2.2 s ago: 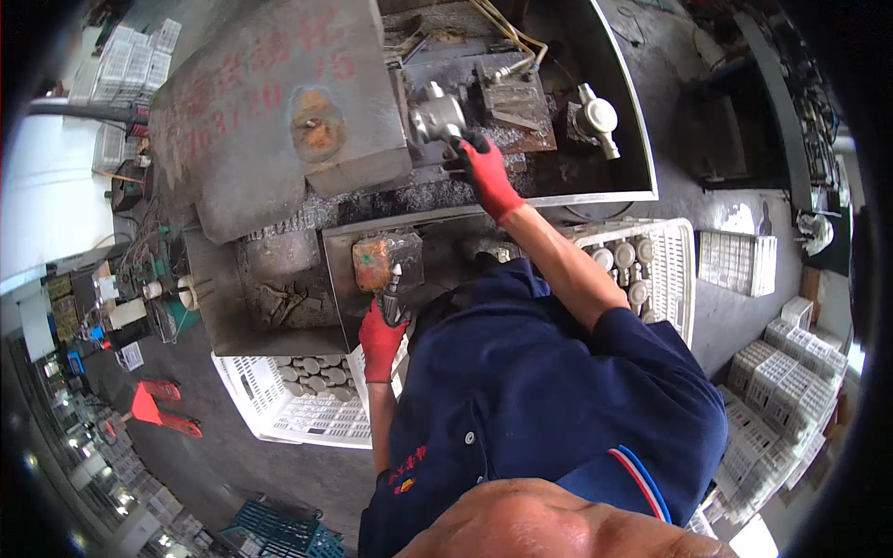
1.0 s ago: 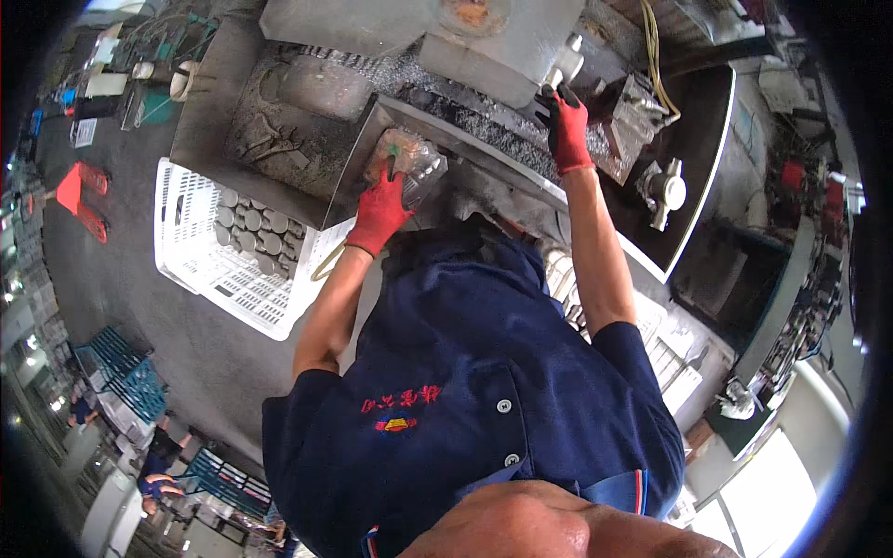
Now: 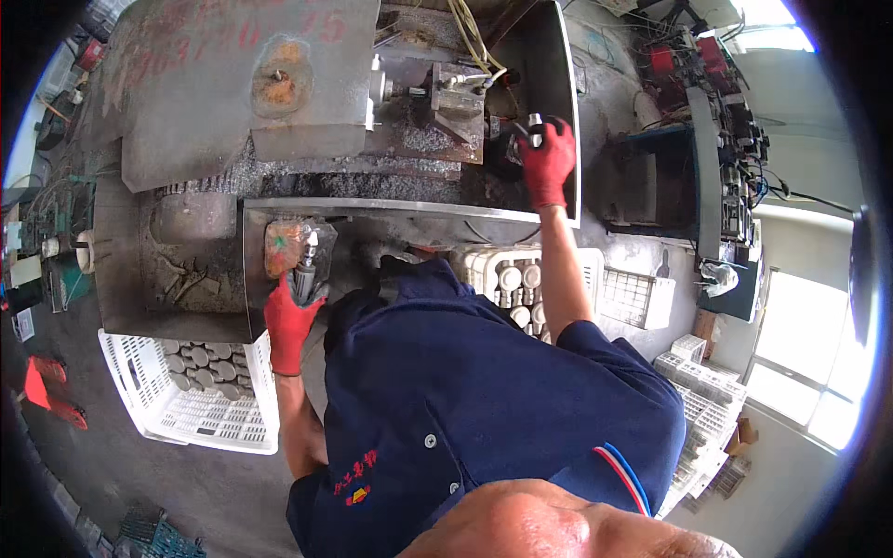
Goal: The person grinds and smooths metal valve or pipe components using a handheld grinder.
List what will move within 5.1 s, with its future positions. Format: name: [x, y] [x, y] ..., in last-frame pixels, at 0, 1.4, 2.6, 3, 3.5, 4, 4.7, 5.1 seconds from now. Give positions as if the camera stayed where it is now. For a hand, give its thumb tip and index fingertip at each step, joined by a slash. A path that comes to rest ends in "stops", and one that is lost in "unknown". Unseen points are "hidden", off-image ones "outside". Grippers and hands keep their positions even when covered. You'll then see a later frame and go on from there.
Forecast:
handheld pneumatic grinder: [304, 272] [376, 199] [368, 216] [314, 284] [364, 317] [390, 323] [401, 327] [407, 328]
metal valve body: [537, 138] [424, 140] [382, 170] [428, 212] [470, 325] [549, 381] [526, 370] [534, 365]
left hand: [323, 297]/[289, 268] [389, 229]/[357, 192] [376, 240]/[354, 199] [331, 311]/[308, 269] [360, 341]/[365, 305] [387, 343]/[394, 311] [400, 350]/[402, 315] [409, 352]/[406, 315]
right hand: [520, 139]/[538, 124] [434, 157]/[443, 123] [397, 166]/[386, 126] [466, 204]/[443, 192] [486, 349]/[476, 340] [546, 392]/[570, 385] [552, 370]/[531, 381] [551, 367]/[541, 371]

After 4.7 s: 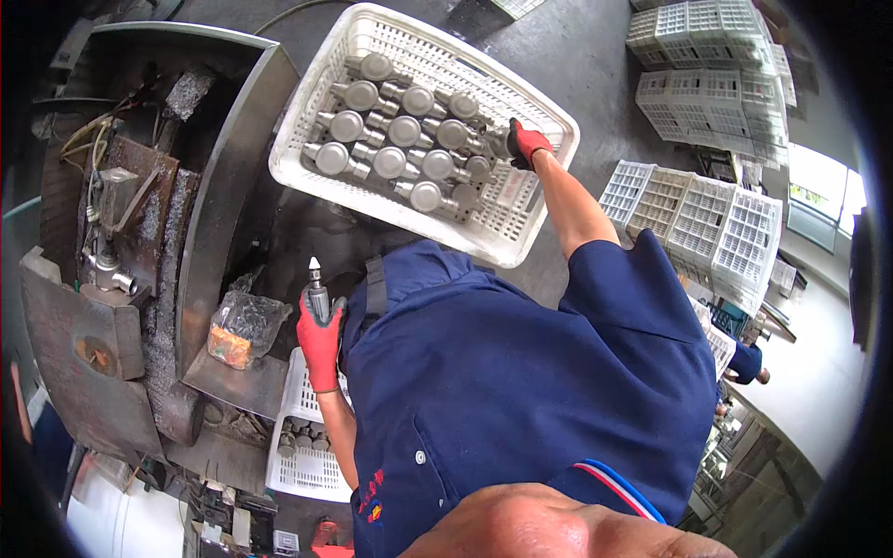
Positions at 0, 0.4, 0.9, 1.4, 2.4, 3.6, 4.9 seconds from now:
handheld pneumatic grinder: [317, 294] [320, 289] [290, 312] [298, 342] [247, 363] [207, 346] [252, 319]
metal valve body: [500, 144] [508, 126] hidden hidden hidden hidden hidden
metal valve body: [107, 271] [107, 271] [107, 271] [107, 271] [107, 271] [119, 236] [183, 83]
metal valve body: hidden hidden hidden [294, 440] [206, 463] [97, 374] [97, 374]
left hand: [339, 306]/[307, 286] [343, 300]/[307, 282] [321, 328]/[265, 330] [297, 427]/[293, 435] [246, 444]/[231, 451] [231, 351]/[202, 358] [279, 330]/[248, 334]
right hand: [515, 119]/[513, 148] [520, 112]/[520, 124] [310, 304]/[291, 296] [274, 335]/[282, 334] [235, 357]/[245, 355] [160, 263]/[145, 250] [204, 82]/[206, 81]

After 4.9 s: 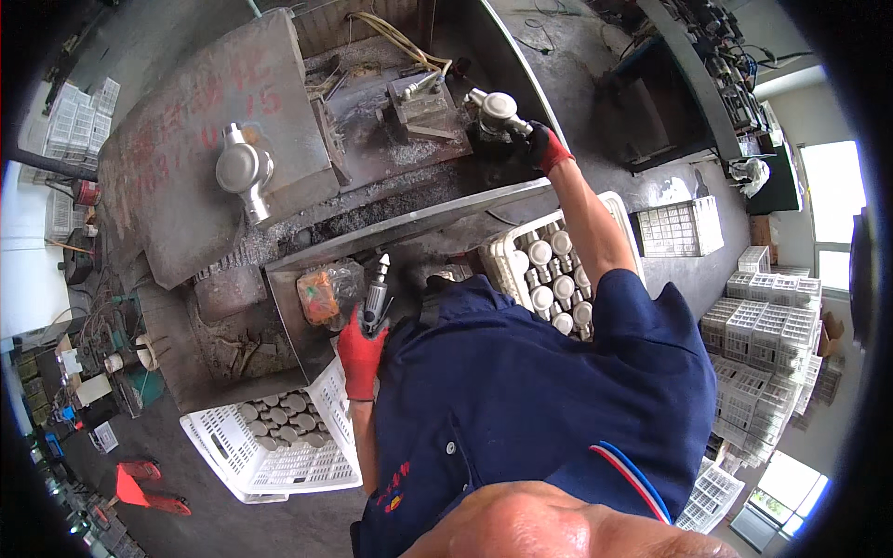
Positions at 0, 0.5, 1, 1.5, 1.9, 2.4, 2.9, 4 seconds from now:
handheld pneumatic grinder: [375, 299] [367, 300] [337, 338] [346, 330] [359, 322] [358, 319] [355, 313] [333, 316]
metal valve body: [241, 169] [241, 169] [248, 155] [342, 130] [357, 133] [345, 126] [346, 122] [330, 129]
left hand: [388, 327]/[358, 304] [384, 331]/[351, 308] [360, 363]/[328, 342] [365, 346]/[336, 332] [375, 342]/[345, 323] [373, 338]/[343, 319] [370, 334]/[338, 315] [351, 330]/[318, 315]
right hand: [515, 134]/[515, 133] [425, 154]/[424, 119] [283, 186]/[276, 134] [371, 157]/[370, 141] [372, 150]/[367, 151] [351, 148]/[349, 154] [355, 146]/[355, 150] [368, 160]/[374, 135]

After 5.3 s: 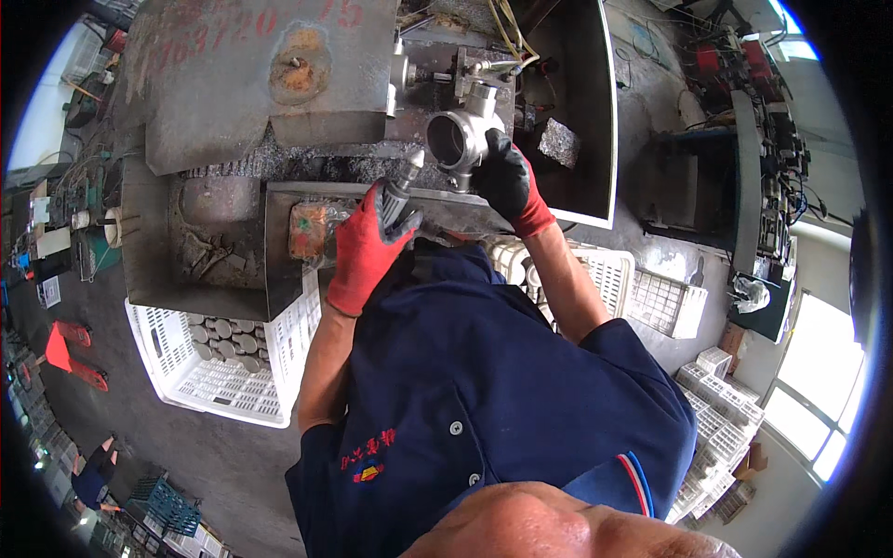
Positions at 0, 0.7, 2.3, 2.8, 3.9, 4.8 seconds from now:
handheld pneumatic grinder: [396, 191] [396, 187] [355, 302] [388, 314] [422, 308] [366, 328]
metal valve body: [462, 137] [446, 122] [577, 349] [549, 388] [524, 377] hidden
left hand: [414, 224]/[382, 182] [410, 219]/[381, 174] [356, 327]/[356, 288] [384, 337]/[392, 302] [421, 332]/[421, 294] [344, 350]/[316, 318]
right hand: [470, 167]/[475, 140] [472, 132]/[461, 123] [583, 370]/[578, 346] [552, 387]/[573, 393] [542, 372]/[529, 382] [370, 313]/[364, 310]

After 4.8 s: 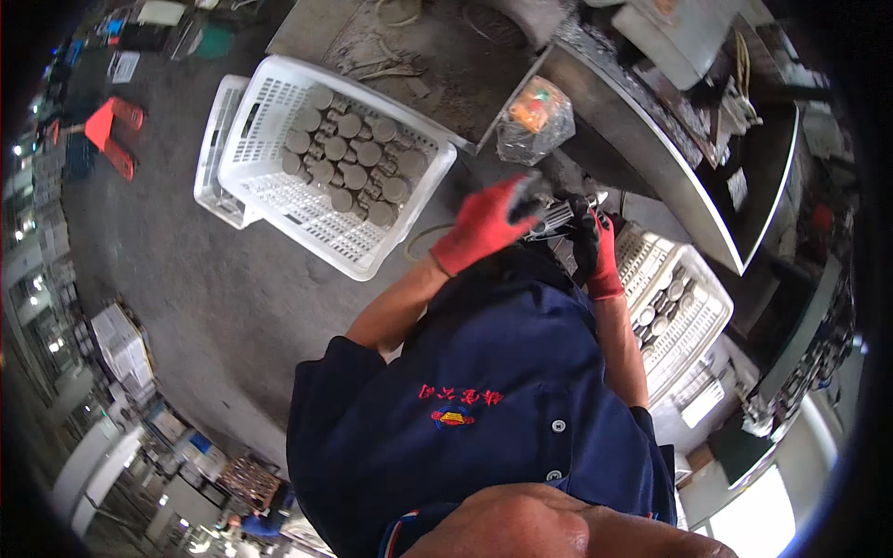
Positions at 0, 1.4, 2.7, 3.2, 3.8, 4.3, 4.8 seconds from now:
handheld pneumatic grinder: [561, 216] [559, 172] [606, 112] [556, 153] stops
metal valve body: [703, 67] [703, 67] [709, 78] [691, 71] [702, 96] [750, 191] [756, 193]
metal valve body: hidden [376, 140] outside stops
left hand: [534, 222]/[529, 173] [391, 167]/[346, 126] [600, 144]/[596, 102] [556, 177]/[547, 147] [560, 176]/[552, 146] [549, 177]/[544, 143] [555, 179]/[544, 141]
right hand: [582, 204]/[565, 200] [582, 158]/[573, 165] [668, 113]/[682, 99] [664, 95]/[675, 85] [699, 109]/[709, 103] [753, 219]/[745, 210] [763, 224]/[754, 217]

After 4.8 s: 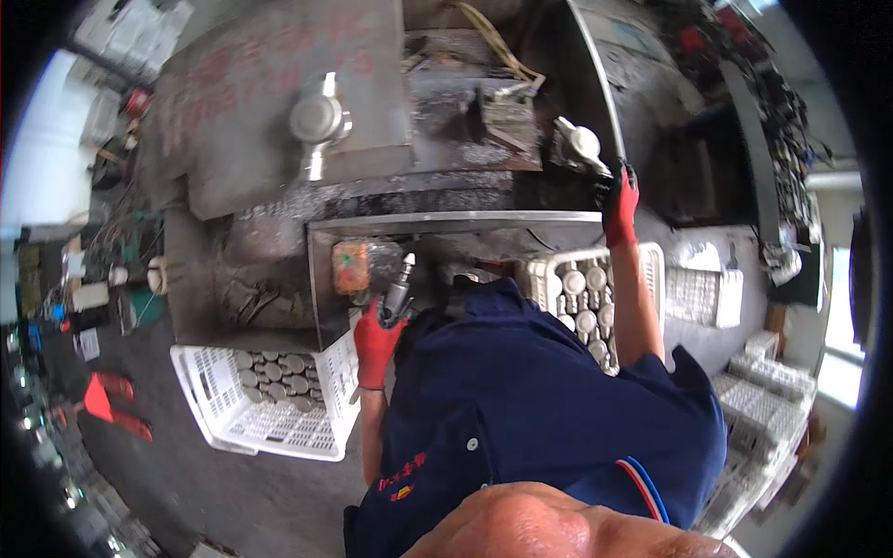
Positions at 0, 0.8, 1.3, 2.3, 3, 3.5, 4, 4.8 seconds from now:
handheld pneumatic grinder: [396, 293] [387, 317] [385, 314] [396, 305] [378, 276] [373, 281] [386, 279] [431, 224]
metal valve body: [582, 144] [582, 144] [582, 144] [582, 144] [582, 144] [582, 144] [583, 143] [481, 157]
metal valve body: [318, 120] [333, 106] [456, 133] [424, 112] [429, 108] [434, 107] [421, 109] [421, 109]
left hand: [404, 317]/[377, 295] [400, 337]/[371, 311] [398, 333]/[372, 309] [407, 322]/[383, 292] [393, 294]/[364, 267] [386, 298]/[354, 273] [403, 302]/[369, 276] [449, 247]/[416, 217]
right hand: [618, 161]/[608, 162] [370, 144]/[372, 103] [469, 158]/[466, 148] [418, 139]/[425, 137] [432, 133]/[431, 129] [435, 131]/[434, 128] [578, 155]/[601, 124] [495, 174]/[492, 156]

